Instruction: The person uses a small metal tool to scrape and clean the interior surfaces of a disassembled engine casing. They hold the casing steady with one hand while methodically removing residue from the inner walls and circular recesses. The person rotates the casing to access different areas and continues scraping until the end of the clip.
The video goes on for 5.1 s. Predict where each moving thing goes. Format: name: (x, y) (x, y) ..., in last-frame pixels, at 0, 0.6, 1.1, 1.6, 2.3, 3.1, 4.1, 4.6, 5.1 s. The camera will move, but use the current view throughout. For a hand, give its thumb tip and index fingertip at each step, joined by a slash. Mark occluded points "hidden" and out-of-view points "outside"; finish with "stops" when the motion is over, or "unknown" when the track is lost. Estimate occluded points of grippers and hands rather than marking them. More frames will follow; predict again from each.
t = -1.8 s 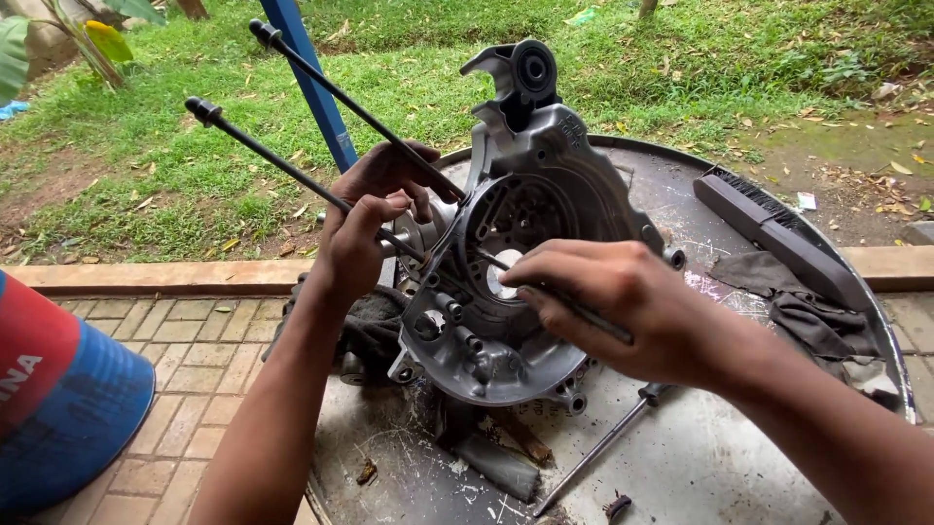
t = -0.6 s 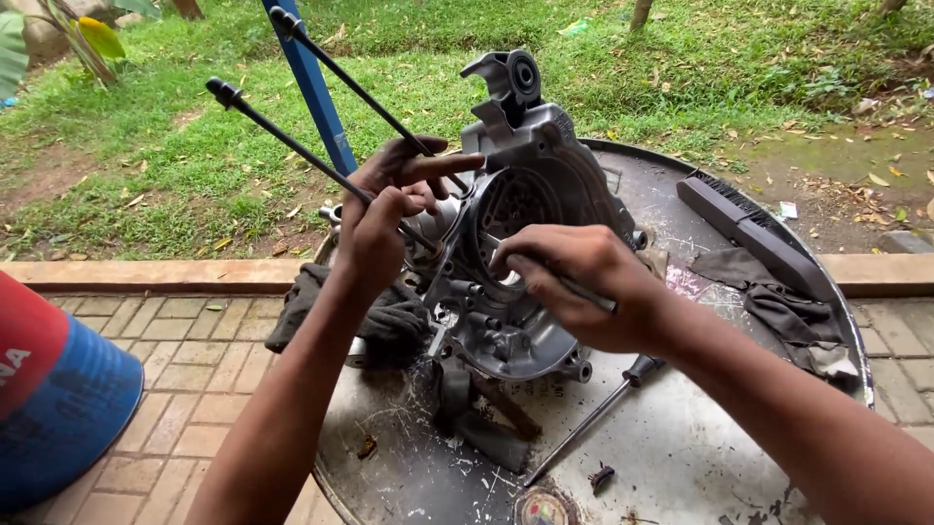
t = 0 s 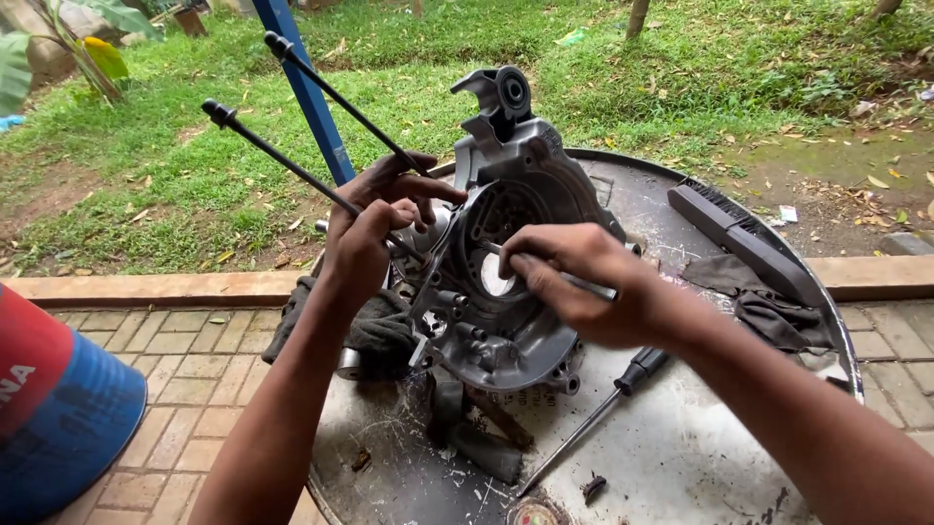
thin metal scraping tool: (552, 271) (578, 265) (572, 276) (563, 254) (566, 252) (565, 254) (569, 243) (563, 246) (553, 251)
left hand: (406, 215)/(438, 160) (401, 222)/(436, 170) (403, 219)/(439, 173) (391, 216)/(424, 169) stops
right hand: (524, 267)/(506, 287) (554, 261)/(530, 276) (529, 282)/(523, 286) (531, 251)/(524, 256) (538, 247)/(520, 246) (537, 250)/(534, 264) (532, 239)/(518, 243) (527, 244)/(512, 251) (523, 249)/(507, 258)

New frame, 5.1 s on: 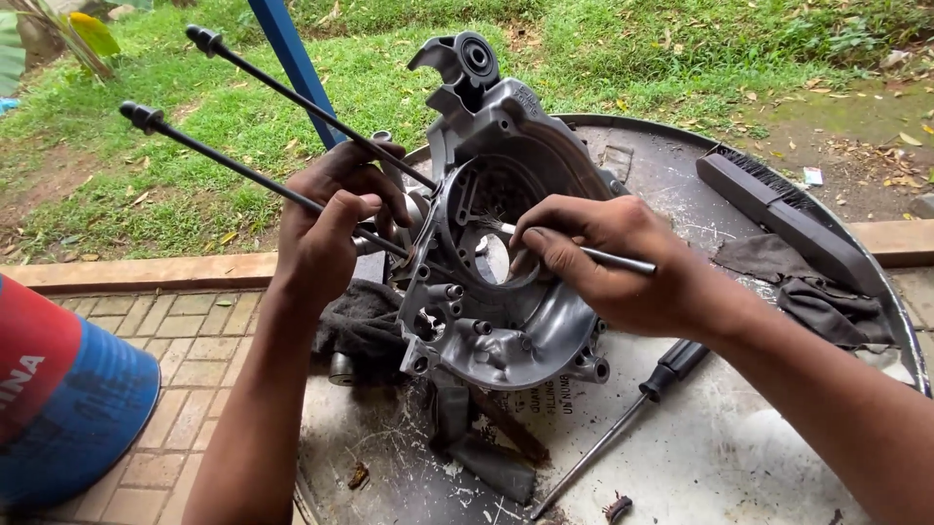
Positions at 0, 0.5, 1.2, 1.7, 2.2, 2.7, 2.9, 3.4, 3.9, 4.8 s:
thin metal scraping tool: (566, 245) (570, 257) (591, 226) (584, 231) (552, 274) (576, 250) (599, 227) (595, 248) (585, 273) (584, 273)
left hand: (372, 206)/(406, 155) (372, 206)/(406, 159) (370, 200)/(402, 158) (375, 192)/(406, 150) (378, 189)/(411, 150) (375, 185)/(409, 149) (372, 184)/(406, 157) (368, 185)/(403, 160) stops
right hand: (531, 244)/(512, 252) (524, 259)/(496, 256) (550, 214)/(533, 230) (547, 222)/(526, 240) (521, 251)/(503, 271) (545, 236)/(529, 260) (574, 203)/(546, 232) (568, 241)/(551, 269) (551, 266)/(544, 306) (565, 277)/(552, 298)

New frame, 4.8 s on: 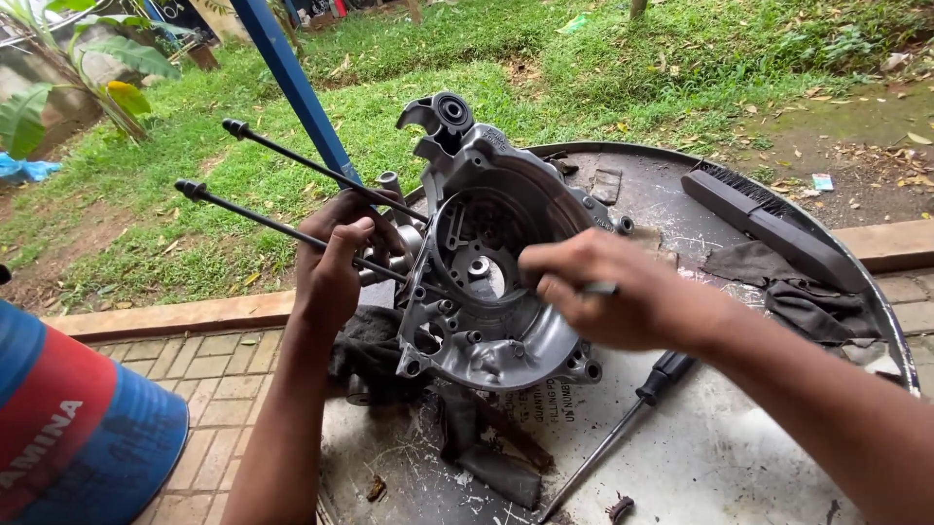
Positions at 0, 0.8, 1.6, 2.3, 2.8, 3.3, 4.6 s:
thin metal scraping tool: (572, 286) (579, 268) (577, 261) (577, 250) (570, 254) (576, 249) (563, 253)
right hand: (555, 291)/(545, 311) (564, 255)/(527, 280) (557, 253)/(525, 275) (552, 239)/(520, 263) (544, 248)/(512, 269) (551, 244)/(521, 263) (534, 253)/(505, 276)

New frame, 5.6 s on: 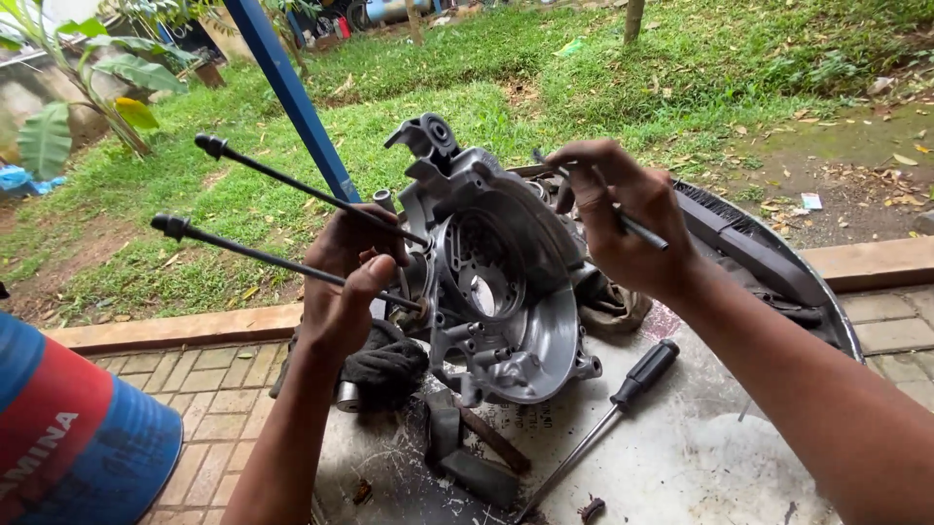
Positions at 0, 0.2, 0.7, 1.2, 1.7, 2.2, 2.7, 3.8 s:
grey metal engine casing with two long studs: (493, 277) (495, 275) (534, 287) (568, 238) (542, 221) (536, 217) (549, 218) (564, 242)
thin metal scraping tool: (604, 204) (633, 171) (651, 157) (732, 116) (687, 143) (695, 177) (749, 131) (710, 145)
left hand: (392, 260)/(404, 219) (381, 296)/(397, 223) (508, 328)/(456, 235) (589, 162)/(525, 159) (575, 160)/(534, 132) (470, 236)/(449, 189) (470, 225)/(463, 199) (503, 254)/(479, 198)
right hand: (573, 170)/(543, 165) (608, 134)/(581, 129) (631, 124)/(604, 125) (714, 81)/(687, 99) (665, 112)/(645, 155) (681, 130)/(636, 188) (762, 73)/(710, 124) (680, 110)/(661, 133)

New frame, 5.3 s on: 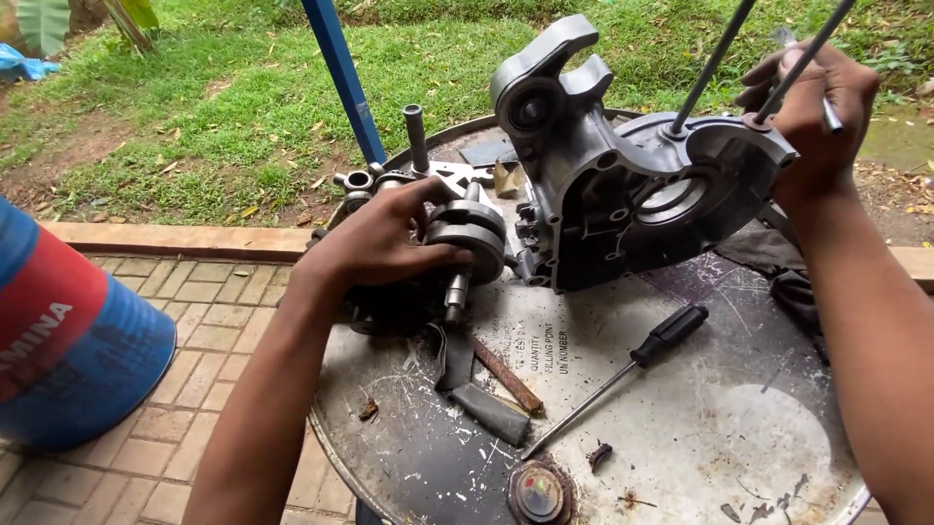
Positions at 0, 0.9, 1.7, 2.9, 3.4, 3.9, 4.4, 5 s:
grey metal engine casing with two long studs: (635, 182) (631, 186) (635, 174) (603, 135) stops
thin metal scraping tool: (814, 88) (808, 85) (816, 85) (716, 144) (689, 155) (687, 146) (694, 144) (674, 152)
steel crankshaft with round webs: (466, 241) (435, 214) (456, 220) stops
left hand: (467, 263)/(456, 216) (446, 213)/(423, 186) (588, 116)/(559, 9) outside outside outside outside outside
right hand: (791, 61)/(746, 90) (781, 62)/(745, 91) (781, 54)/(744, 75) (681, 126)/(685, 136) (648, 146)/(648, 142) (650, 147)/(647, 132) (640, 145)/(651, 116) (630, 151)/(637, 140)

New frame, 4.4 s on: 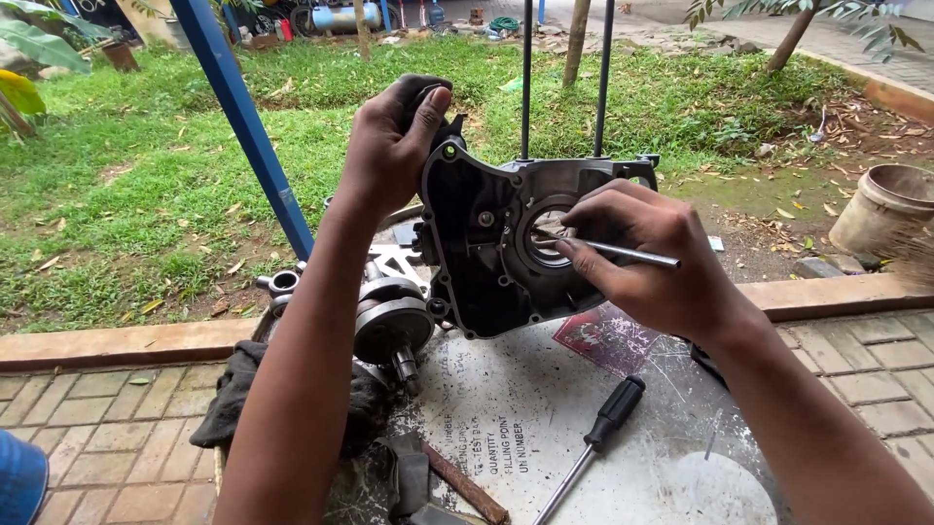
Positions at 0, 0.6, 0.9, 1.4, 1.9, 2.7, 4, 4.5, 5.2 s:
thin metal scraping tool: (606, 249) (590, 257) (593, 251) (599, 264) (605, 250) (588, 261) (608, 258) (590, 282) (599, 272)
right hand: (560, 250)/(566, 226) (552, 256)/(557, 247) (557, 246)/(559, 238) (565, 272)/(557, 269) (564, 242)/(551, 225) (577, 261)/(569, 251) (594, 254)/(575, 238) (571, 283)/(549, 263) (581, 255)/(561, 237)

